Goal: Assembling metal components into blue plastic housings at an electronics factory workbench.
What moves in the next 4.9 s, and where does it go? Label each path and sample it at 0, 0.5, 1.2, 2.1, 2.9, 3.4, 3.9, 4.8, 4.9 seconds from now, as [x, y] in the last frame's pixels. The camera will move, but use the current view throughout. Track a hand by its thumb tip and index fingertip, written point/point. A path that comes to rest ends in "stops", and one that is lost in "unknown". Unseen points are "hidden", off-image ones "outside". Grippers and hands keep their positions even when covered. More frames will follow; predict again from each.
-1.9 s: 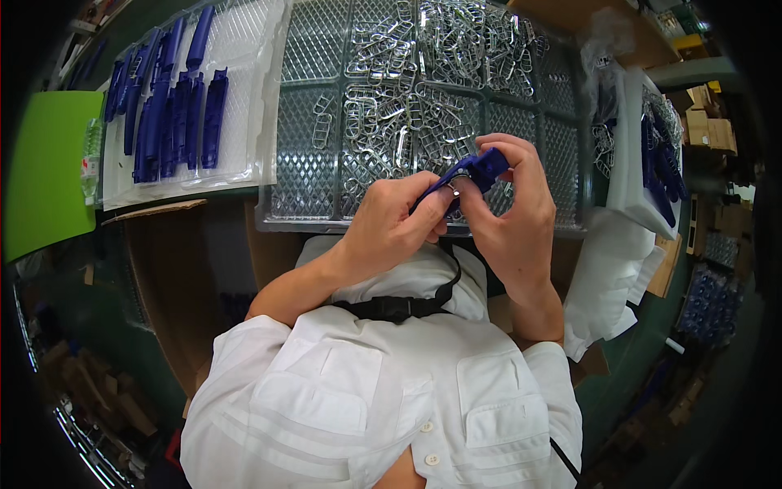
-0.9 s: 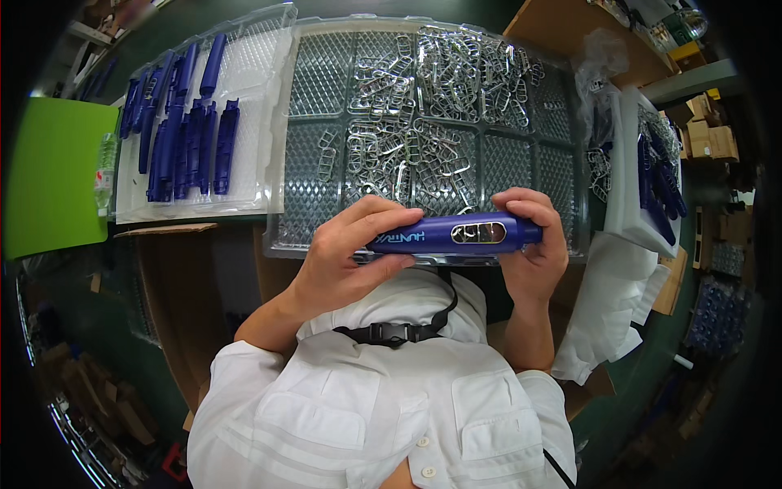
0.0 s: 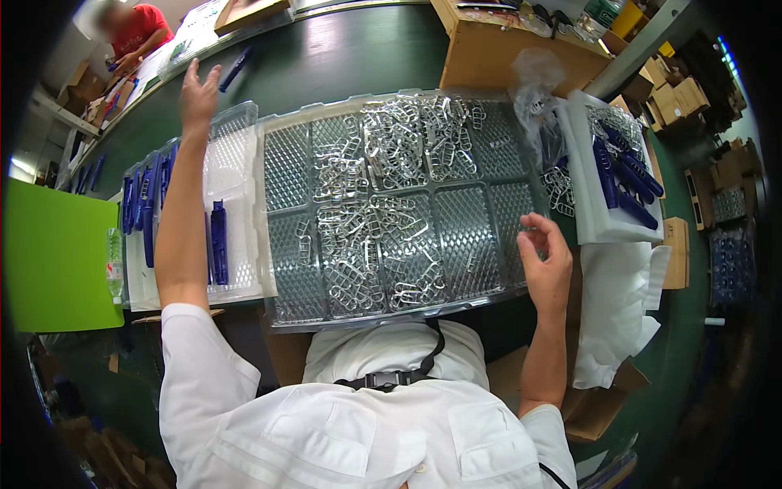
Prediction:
blue plastic housing: hidden hidden hidden [234, 375] [401, 288] [411, 299] [420, 289] [425, 309] [423, 304]
oval chrome button frame: hidden hidden hidden hidden [435, 296] [410, 294] [422, 290] [447, 306] [447, 301]
left hand: [222, 63]/[203, 56] [175, 349]/[165, 341] [308, 388]/[306, 389] [225, 376]/[232, 367] [376, 275]/[414, 272] [390, 311]/[422, 286] [415, 303]/[421, 295] [402, 336]/[403, 296] [397, 329]/[394, 290]
right hand: [524, 239]/[531, 219] [524, 141]/[526, 128] [552, 159]/[552, 142] [516, 228]/[514, 205] [449, 283]/[452, 274] [425, 280]/[425, 276] [428, 283]/[441, 263] [458, 293]/[480, 271] [460, 286]/[479, 269]

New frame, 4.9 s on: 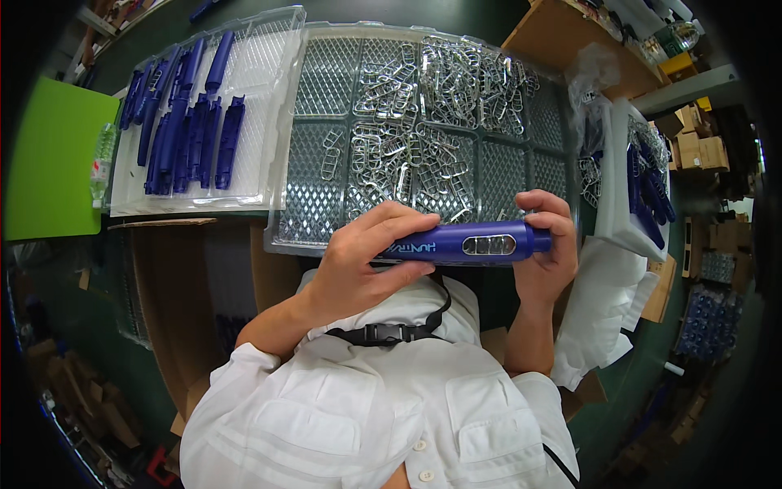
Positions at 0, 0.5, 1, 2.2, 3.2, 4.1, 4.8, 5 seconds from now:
blue plastic housing: [462, 243] [454, 194] [426, 70] hidden hidden hidden hidden hidden
blue plastic housing: hidden hidden hidden hidden [267, 230] [379, 220] [412, 222] [417, 235]
oval chrome button frame: [489, 244] [477, 194] [429, 65] hidden hidden hidden hidden hidden
oval chrome button frame: hidden hidden hidden hidden [507, 212] [435, 238] [452, 223] [430, 224]
left hand: [426, 267]/[438, 219] [417, 224]/[426, 174] [386, 90]/[380, 66] [254, 337]/[252, 336] [232, 239]/[270, 222] [319, 207]/[382, 189] [381, 209]/[414, 200] [393, 231]/[422, 217]
right hand: [499, 233]/[528, 217] [520, 218]/[532, 201] [525, 223]/[529, 216] [554, 105]/[555, 101] [526, 206]/[527, 185] [444, 230]/[440, 223] [468, 221]/[475, 206] [452, 214]/[458, 203]

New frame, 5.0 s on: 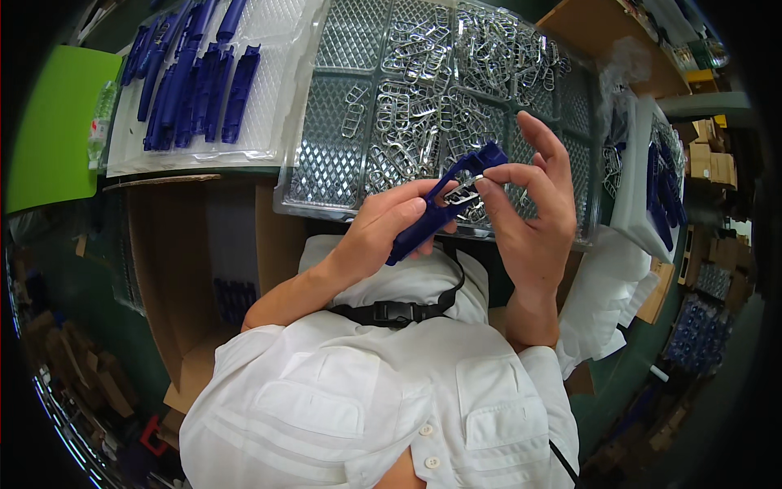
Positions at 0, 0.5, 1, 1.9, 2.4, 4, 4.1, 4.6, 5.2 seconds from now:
blue plastic housing: [445, 203] [453, 206] [463, 204] [470, 216] [464, 203] outside stops
oval chrome button frame: [463, 192] [454, 203] [460, 205] [491, 201] [495, 202] hidden hidden hidden hidden
oval chrome button frame: hidden hidden hidden hidden hidden hidden hidden [550, 186] [531, 209]
left hand: [421, 197]/[450, 184] [429, 225]/[453, 195] [445, 224]/[455, 201] [428, 237]/[436, 203] [431, 226]/[436, 175] [243, 309]/[239, 306] [258, 306]/[252, 304] [255, 301]/[250, 301] [262, 300]/[248, 298]
right hand: [486, 184]/[496, 173] [479, 190]/[485, 186] [485, 188]/[504, 161] [501, 208]/[531, 188] [507, 195]/[534, 179] [568, 86]/[567, 77] [577, 91]/[575, 76] [563, 183]/[557, 175] [542, 219]/[535, 195]

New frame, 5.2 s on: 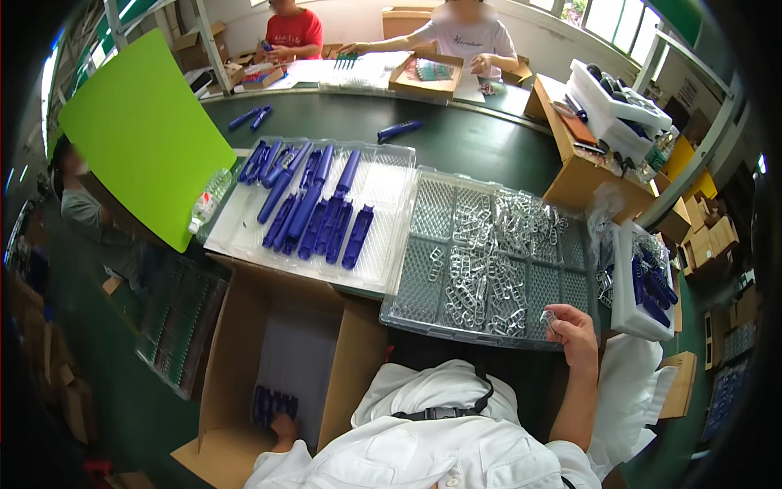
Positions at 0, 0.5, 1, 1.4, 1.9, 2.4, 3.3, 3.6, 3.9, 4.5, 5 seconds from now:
blue plastic housing: hidden hidden hidden hidden [364, 323] [544, 294] [544, 275] [544, 278] [541, 284] [554, 278] [543, 279]
oval chrome button frame: [547, 318] [546, 311] [535, 272] [542, 270] [572, 244] [586, 283] [534, 292] [534, 294] [531, 300] [540, 296] [547, 293]
left hand: [297, 415]/[283, 409] [303, 390]/[292, 387] [299, 349]/[294, 343] [284, 364]/[282, 357] [351, 320]/[378, 301] [529, 282]/[541, 287] [517, 314]/[532, 297] [527, 305]/[531, 304] [526, 303]/[525, 313] [525, 307]/[529, 295] [513, 308]/[522, 276]
right hand: [555, 322]/[549, 309] [547, 300]/[544, 296] [540, 275]/[533, 264] [543, 273]/[537, 266] [580, 247]/[580, 244] [594, 278]/[595, 271] [546, 277]/[561, 257] [539, 289]/[553, 268] [535, 294]/[548, 278] [556, 290]/[575, 271] [550, 293]/[566, 279]

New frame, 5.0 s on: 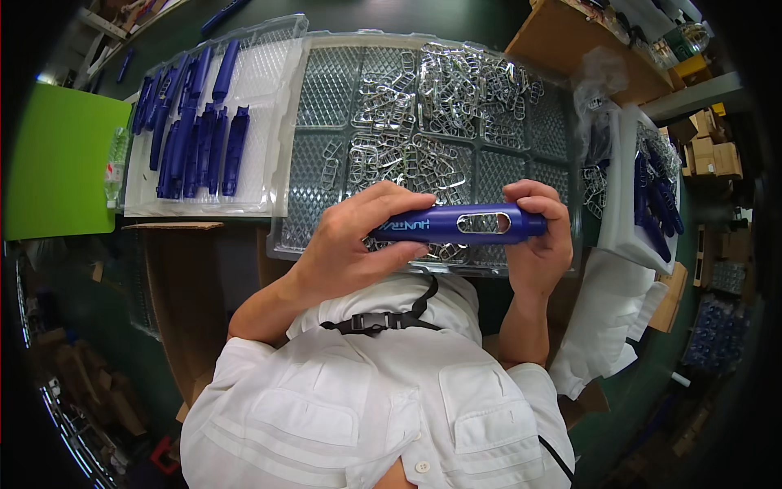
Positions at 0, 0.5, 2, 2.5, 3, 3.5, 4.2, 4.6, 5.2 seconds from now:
blue plastic housing: [457, 224] [467, 241] [160, 48] stops
blue plastic housing: hidden hidden hidden hidden hidden [247, 322] [404, 240] [423, 246] [426, 236]
oval chrome button frame: [484, 224] [484, 242] hidden hidden hidden hidden hidden hidden hidden
oval chrome button frame: hidden hidden hidden hidden [478, 128] [485, 174] [431, 235] [414, 244] [415, 245]
left hand: [420, 250]/[433, 200] [440, 252]/[454, 214] [143, 57]/[139, 38] [220, 335]/[219, 329] [269, 329]/[262, 328] [255, 326]/[241, 324] [374, 257]/[411, 223] [395, 277]/[424, 234] [402, 264]/[421, 243]
right hand: [495, 216]/[521, 200] [516, 228]/[532, 217] [484, 166]/[482, 147] [443, 119]/[443, 101] [482, 126]/[480, 110] [497, 163]/[495, 150] [447, 226]/[456, 213] [433, 230]/[440, 225] [432, 231]/[438, 201]

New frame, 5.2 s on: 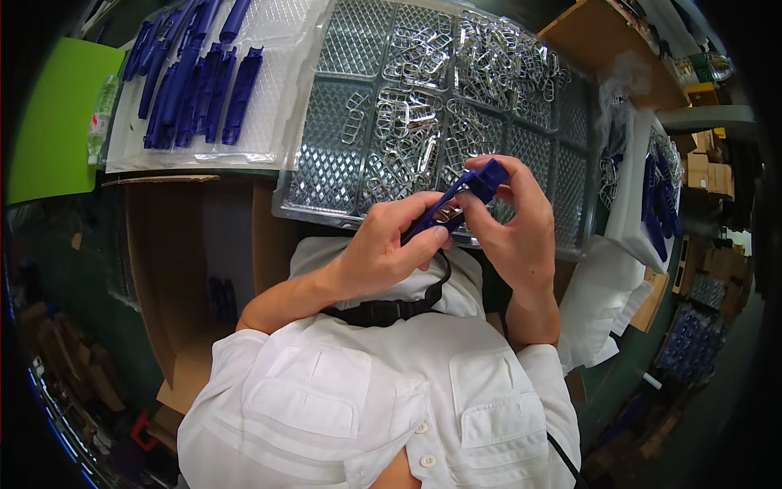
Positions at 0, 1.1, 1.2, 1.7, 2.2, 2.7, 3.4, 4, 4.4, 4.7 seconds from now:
blue plastic housing: [455, 203] [465, 213] [464, 209] [432, 1] outside hidden hidden hidden hidden hidden
blue plastic housing: hidden hidden hidden hidden hidden hidden hidden [202, 273] [418, 202] [470, 212]
oval chrome button frame: [450, 210] [492, 210] [491, 209] outside hidden hidden hidden hidden hidden hidden
oval chrome button frame: hidden hidden hidden hidden hidden hidden [528, 137] [498, 164] [506, 199] [477, 211]
left hand: [435, 229]/[454, 209] [421, 238]/[433, 184] [418, 235]/[431, 179] [405, 21]/outside outside [184, 288]/[180, 282] [239, 302]/[234, 301] [196, 278]/[197, 260] [390, 213]/[429, 187] [438, 239]/[473, 203]
right hand: [468, 197]/[480, 165] [504, 203]/[531, 184] [508, 200]/[531, 181] [533, 188]/[543, 173] [523, 173]/[523, 158] [487, 105]/[479, 92] [534, 126]/[531, 116] [513, 151]/[510, 140] [529, 188]/[534, 173] [496, 205]/[506, 195]

